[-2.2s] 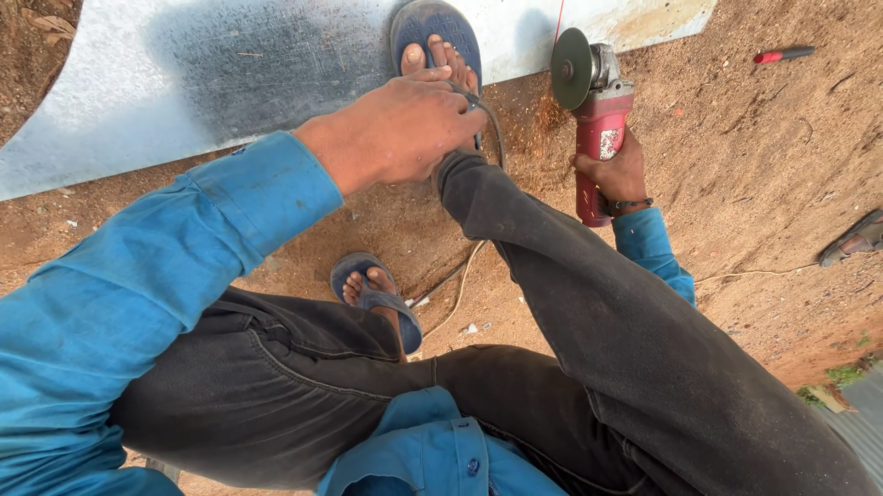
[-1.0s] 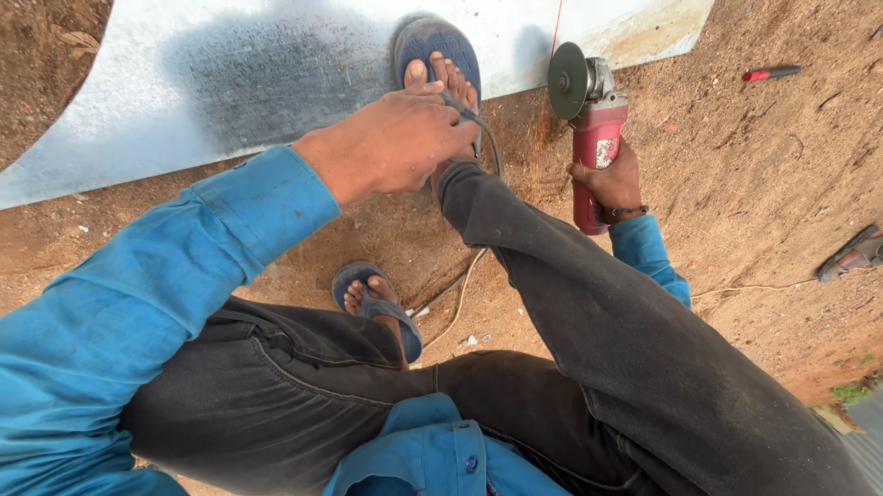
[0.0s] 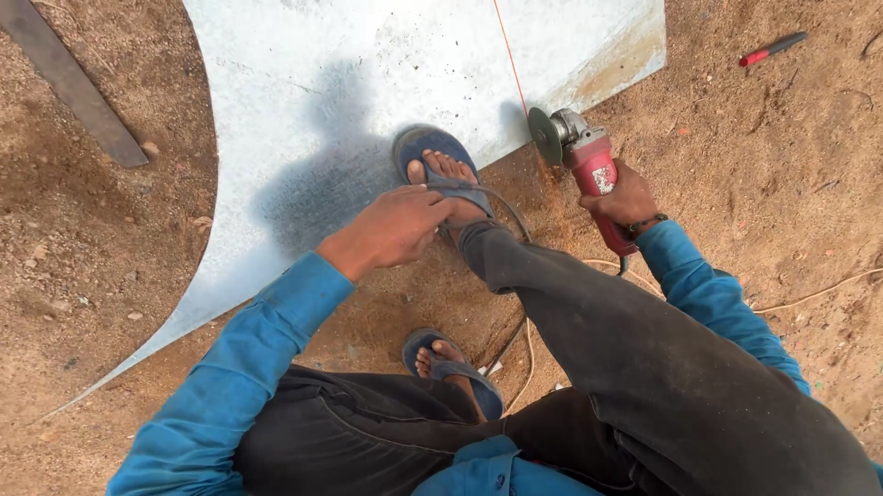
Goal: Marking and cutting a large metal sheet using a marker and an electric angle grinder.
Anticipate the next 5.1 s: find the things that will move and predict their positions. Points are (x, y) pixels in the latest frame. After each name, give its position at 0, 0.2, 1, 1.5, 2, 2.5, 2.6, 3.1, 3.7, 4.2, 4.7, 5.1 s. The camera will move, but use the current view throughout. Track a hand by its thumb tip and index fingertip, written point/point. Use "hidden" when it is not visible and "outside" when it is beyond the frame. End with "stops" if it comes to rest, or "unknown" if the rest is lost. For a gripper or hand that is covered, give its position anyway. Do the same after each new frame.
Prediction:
black power cord: (508, 207) (510, 205) (515, 204) (511, 206) (505, 206) (502, 203) (504, 208) (497, 209) (495, 206) stops

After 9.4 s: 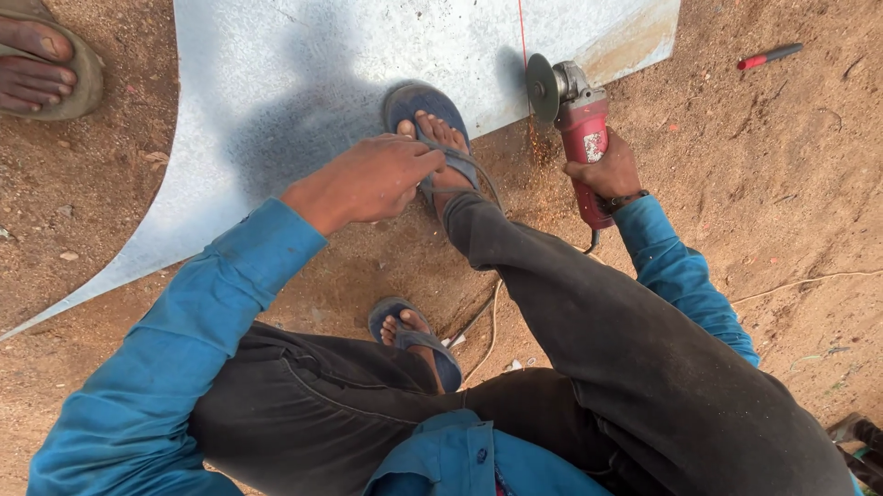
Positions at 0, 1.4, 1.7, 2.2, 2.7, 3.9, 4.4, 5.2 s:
right hand: (567, 170)/(588, 142) (573, 171)/(592, 144) (572, 175)/(593, 148) (570, 175)/(586, 139) (575, 173)/(598, 141) (571, 160)/(595, 129) (581, 158)/(603, 130) (574, 162)/(596, 133)

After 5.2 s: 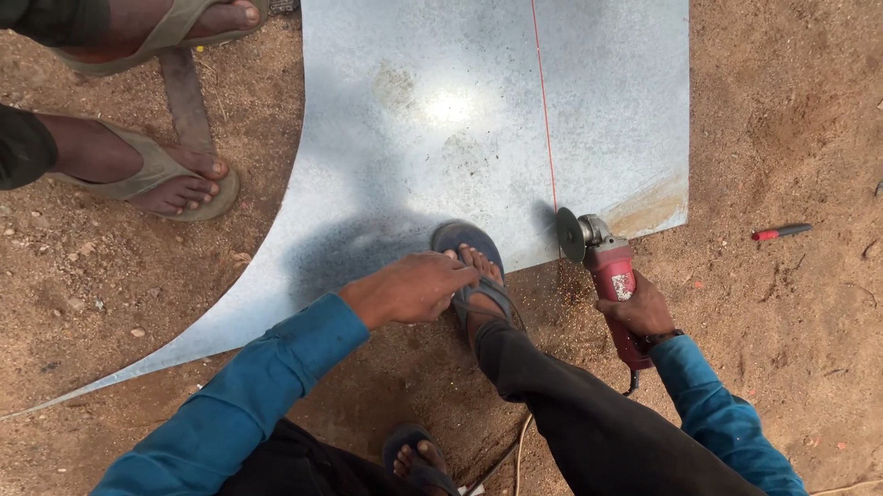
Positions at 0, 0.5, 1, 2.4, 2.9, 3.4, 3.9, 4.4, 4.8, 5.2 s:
red angle grinder: (611, 273) (613, 267) (612, 270) (608, 264) (609, 254) (607, 259) (606, 259) (605, 259) (610, 264) (609, 254)
left hand: (446, 296)/(467, 284) (448, 301)/(473, 289) (460, 301)/(467, 303) (441, 289)/(462, 277) (436, 286)/(453, 278) (472, 298)/(479, 288) (614, 304)/(606, 318) (614, 305)/(618, 314) (618, 310)/(614, 326) (618, 300)/(615, 312)
right hand: (599, 306)/(618, 282) (599, 299)/(620, 272) (599, 303)/(618, 280) (596, 298)/(615, 273) (596, 286)/(615, 262) (593, 289)/(614, 268) stops

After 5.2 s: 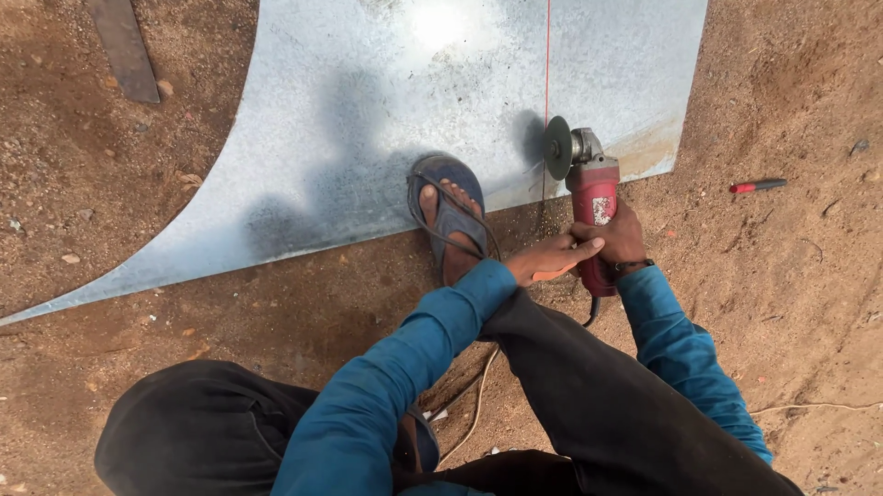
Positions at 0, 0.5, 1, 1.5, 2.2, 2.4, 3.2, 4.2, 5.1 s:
red angle grinder: (593, 194) (592, 197) (597, 192) (594, 187) (598, 182) stops
left hand: (597, 243)/(590, 253) (599, 244)/(594, 254) (602, 238)/(596, 248) (601, 236)/(596, 253) (606, 228)/(594, 238) stops
right hand: (575, 229)/(595, 211) (576, 232)/(594, 215) (578, 224)/(598, 208) (579, 222)/(597, 203) (582, 216)/(600, 199) stops

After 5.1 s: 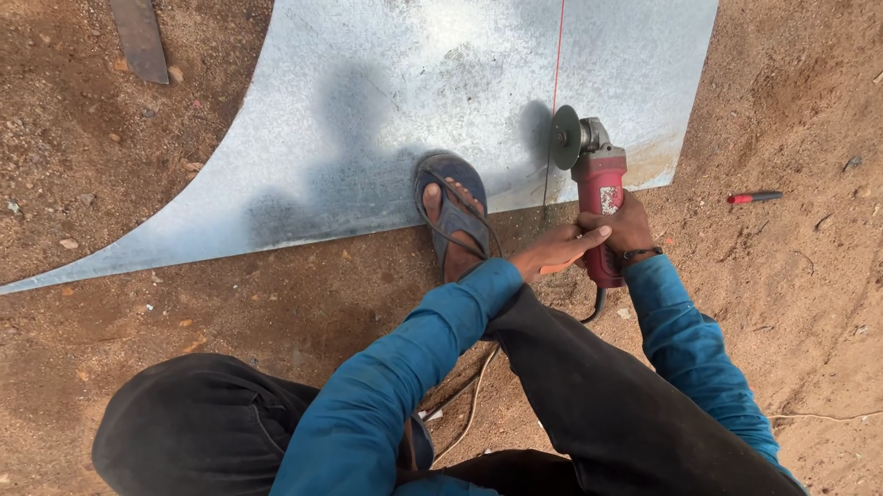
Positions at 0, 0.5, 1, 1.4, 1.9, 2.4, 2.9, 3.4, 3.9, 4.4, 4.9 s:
red angle grinder: (599, 185) (599, 181) (599, 181) (602, 175) (600, 180) (601, 164) (599, 181) (603, 161) (603, 177) (604, 161) (603, 170)
left hand: (604, 230)/(601, 247) (605, 226)/(603, 240) (606, 228)/(598, 244) (609, 223)/(599, 239) (607, 226)/(603, 241) (607, 212)/(603, 224) (607, 223)/(605, 239) (609, 210)/(598, 223) (612, 221)/(611, 234) (613, 209)/(606, 222) (614, 215)/(612, 222)
right hand: (583, 218)/(597, 206) (582, 214)/(596, 200) (583, 216)/(597, 204) (585, 210)/(600, 197) (584, 214)/(598, 201) (584, 199)/(599, 186) (584, 213)/(598, 199) (584, 196)/(599, 183) (587, 211)/(600, 197) (587, 197)/(602, 184) (587, 205)/(601, 190)

